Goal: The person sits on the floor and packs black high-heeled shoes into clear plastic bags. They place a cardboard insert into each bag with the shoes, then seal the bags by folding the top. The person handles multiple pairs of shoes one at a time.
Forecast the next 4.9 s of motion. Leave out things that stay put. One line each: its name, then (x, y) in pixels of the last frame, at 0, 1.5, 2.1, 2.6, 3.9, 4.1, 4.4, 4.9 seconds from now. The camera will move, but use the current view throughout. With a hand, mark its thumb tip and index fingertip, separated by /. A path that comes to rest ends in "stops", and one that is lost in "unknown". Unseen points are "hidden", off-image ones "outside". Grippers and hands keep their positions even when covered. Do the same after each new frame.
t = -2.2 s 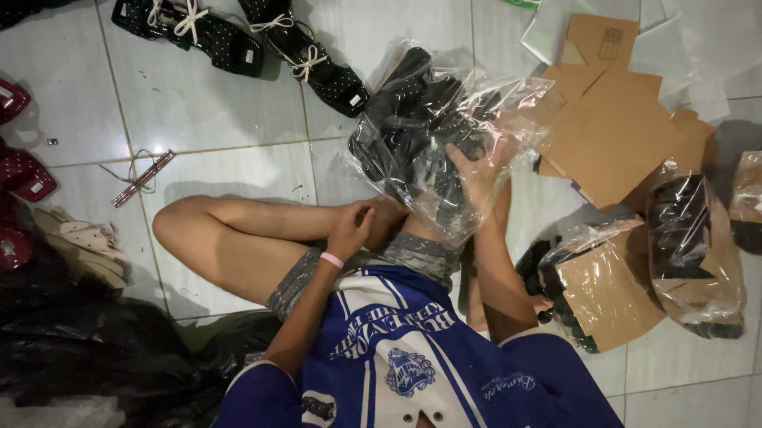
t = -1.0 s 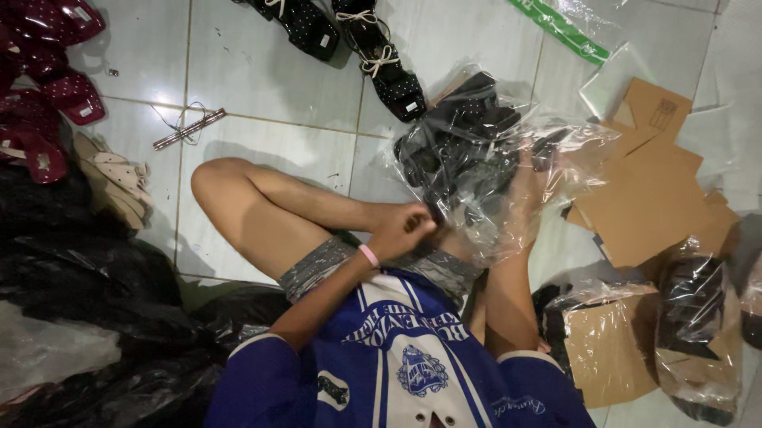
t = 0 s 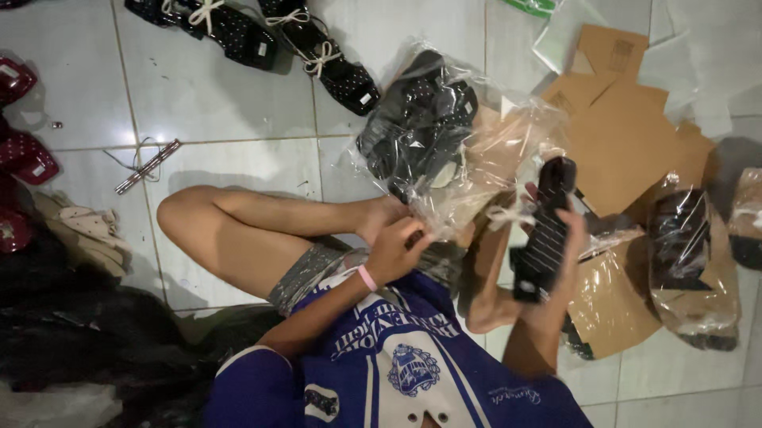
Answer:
clear plastic bag of black shoes with cardboard insert: (450, 143) (460, 136) (460, 136) (460, 136) (460, 136) (460, 136) (460, 136) (458, 123)
black polka-dot shoe with white bow: (544, 232) (324, 211) (314, 240) (312, 218) (321, 154) stops
black polka-dot shoe with white bow: (333, 67) (333, 67) (333, 67) (333, 67) outside (352, 76) (475, 257) (541, 219)
left hand: (432, 240)/(426, 235) (330, 253)/(313, 227) (297, 275)/(295, 245) (275, 218)/(279, 174) (270, 30)/(258, 10) (318, 71)/(313, 71) (453, 236)/(451, 239) (475, 217)/(495, 188)
right hand: (563, 210)/(554, 177) (359, 206)/(351, 185) (345, 248)/(339, 220) (344, 262)/(335, 240) (375, 241)/(365, 222) (426, 243)/(408, 223) (534, 263)/(506, 236) (538, 232)/(545, 205)

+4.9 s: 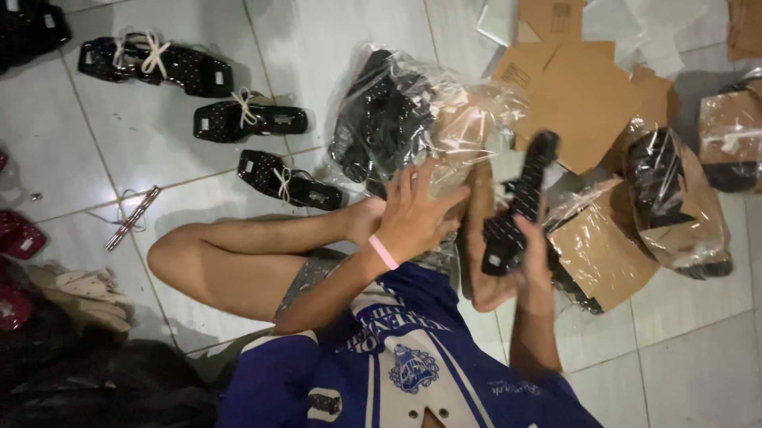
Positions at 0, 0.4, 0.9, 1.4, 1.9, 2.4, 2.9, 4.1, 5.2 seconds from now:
clear plastic bag of black shoes with cardboard insert: (419, 125) (415, 124) (423, 127) (424, 127) (429, 129) (436, 132) (436, 132) (418, 126) (421, 131)
black polka-dot shoe with white bow: (289, 182) (289, 182) (289, 182) (289, 182) (289, 182) (289, 182) (293, 174) (318, 215) (318, 215)
black polka-dot shoe with white bow: (520, 204) (476, 140) (478, 132) (477, 117) hidden hidden hidden hidden hidden
black polka-dot shoe with white bow: (250, 120) (250, 120) (250, 120) (250, 120) (250, 120) (250, 120) (259, 108) (503, 210) (448, 141)
left hand: (448, 214)/(462, 182) (430, 189)/(434, 138) (447, 215)/(461, 166) (466, 237)/(491, 213) (454, 235)/(471, 214) (346, 189)/(322, 183) (296, 185)/(260, 175) (427, 184)/(434, 144) (411, 226)/(406, 203)
right hand: (517, 218)/(522, 191) (456, 168)/(492, 133) (459, 159)/(490, 126) (438, 145)/(493, 128) (420, 156)/(467, 133) (485, 191)/(493, 175) (296, 138)/(299, 89) (496, 237)/(494, 228) (436, 188)/(442, 163)

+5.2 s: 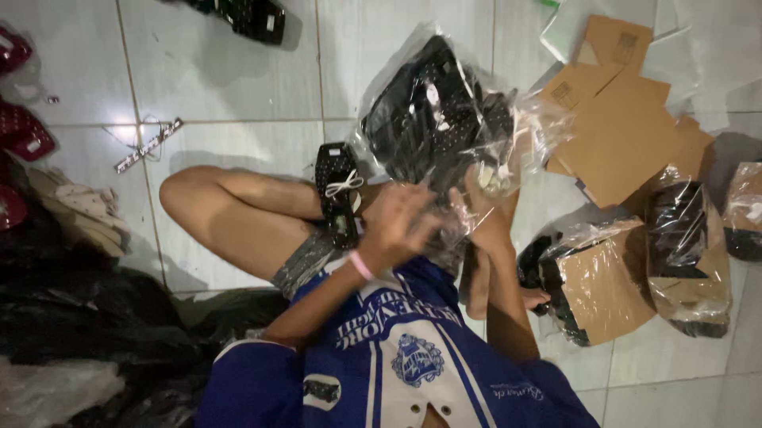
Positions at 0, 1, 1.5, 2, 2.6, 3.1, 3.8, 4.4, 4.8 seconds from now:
clear plastic bag of black shoes with cardboard insert: (458, 125) (461, 129) (461, 129) (461, 129) (462, 122) (453, 124) (443, 130) (448, 137) (452, 141)
black polka-dot shoe with white bow: (339, 194) (506, 230) (600, 280) (518, 268) (525, 164) (508, 156) hidden hidden hidden
left hand: (430, 219)/(430, 195) (447, 228)/(453, 194) (502, 266)/(522, 222) (523, 225)/(579, 227) (472, 174)/(507, 129) (463, 183)/(499, 130) (397, 88)/(376, 73) (398, 114)/(378, 95) (400, 107)/(393, 96)
right hand: (459, 186)/(468, 162) (521, 253)/(517, 227) (581, 288)/(575, 231) (520, 324)/(519, 246) (508, 183)/(531, 168) (474, 188)/(509, 160) (476, 182)/(504, 156) (474, 157)/(494, 125) (505, 138)/(501, 125)

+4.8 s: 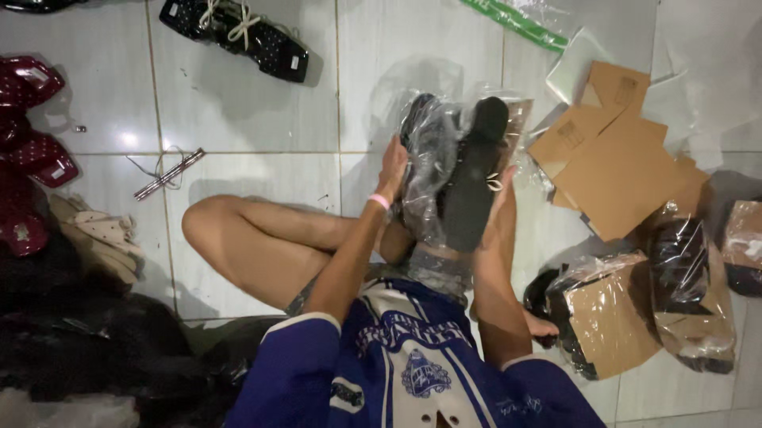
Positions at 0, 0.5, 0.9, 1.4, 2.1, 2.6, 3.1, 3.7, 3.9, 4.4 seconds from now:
clear plastic bag of black shoes with cardboard insert: (458, 169) (459, 158) (438, 147) (444, 149) (420, 121) (403, 141) (397, 158) (397, 166) (398, 165) (396, 137)
left hand: (407, 135)/(400, 123) (384, 142)/(395, 130) (379, 123)/(394, 114) (425, 62)/(412, 75) (313, 83)/(327, 74) (328, 83)/(337, 76) (338, 119)/(342, 103) (291, 165)/(311, 137) (295, 171)/(313, 151) (353, 173)/(324, 152)
right hand: (511, 169)/(506, 156) (475, 177)/(470, 162) (428, 194)/(419, 184) (446, 188)/(441, 177) (484, 115)/(487, 103) (475, 148)/(480, 134) (459, 158)/(466, 144) (472, 164)/(492, 150) (439, 205)/(444, 190) (363, 177)/(381, 127)

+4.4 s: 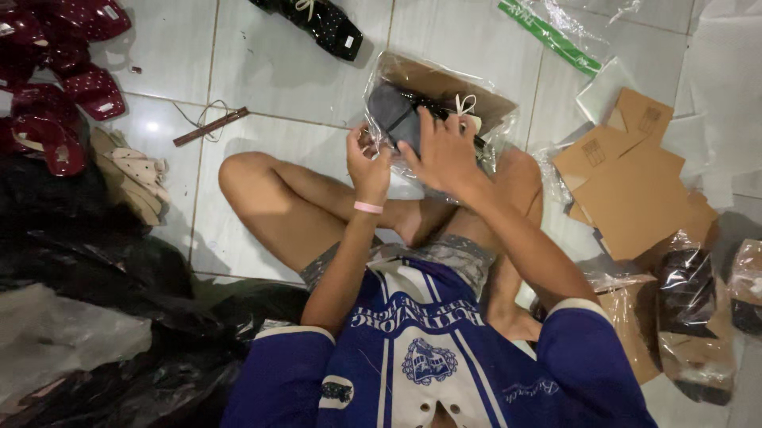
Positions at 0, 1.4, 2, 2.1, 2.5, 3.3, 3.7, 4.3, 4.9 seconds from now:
clear plastic bag of black shoes with cardboard insert: (438, 119) (431, 106) (414, 113) (419, 124) (448, 152) (468, 155) (474, 168) stops
left hand: (390, 148)/(366, 124) (365, 142)/(345, 140) (378, 87)/(386, 72) (392, 88)/(404, 75) (426, 124)/(428, 96) (426, 137)/(414, 114) (438, 155)/(430, 125) (448, 167)/(422, 118) (444, 159)/(421, 125)
right hand: (402, 150)/(427, 106) (510, 42)/(477, 53) (470, 123)/(464, 124) (464, 146)/(458, 145) (491, 173)/(494, 155) (460, 173)/(502, 137) (519, 188)/(543, 157) (492, 185)/(537, 153) (496, 193)/(527, 165)

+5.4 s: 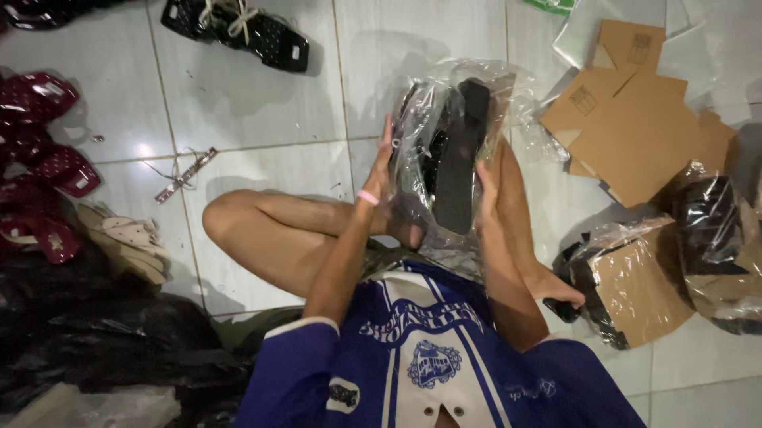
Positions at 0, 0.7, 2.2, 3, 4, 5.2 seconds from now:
clear plastic bag of black shoes with cardboard insert: (452, 155) (481, 149) (441, 130) (424, 141) (472, 130) (472, 130)
black polka-dot shoe with white bow: (267, 37) (267, 37) (267, 37) (267, 37) (282, 29) (341, 116)
black polka-dot shoe with white bow: (193, 17) (193, 17) (193, 17) (193, 17) (218, 6) (271, 150)
left hand: (397, 143)/(389, 115) (414, 127)/(397, 124) (404, 127)/(403, 93) (442, 200)/(433, 133) (306, 237)/(304, 232) (273, 157)/(284, 127)
right hand: (480, 165)/(467, 159) (538, 171)/(523, 167) (457, 160)/(478, 116) (489, 133)/(481, 120) (301, 74)/(296, 12) (392, 161)/(369, 166)

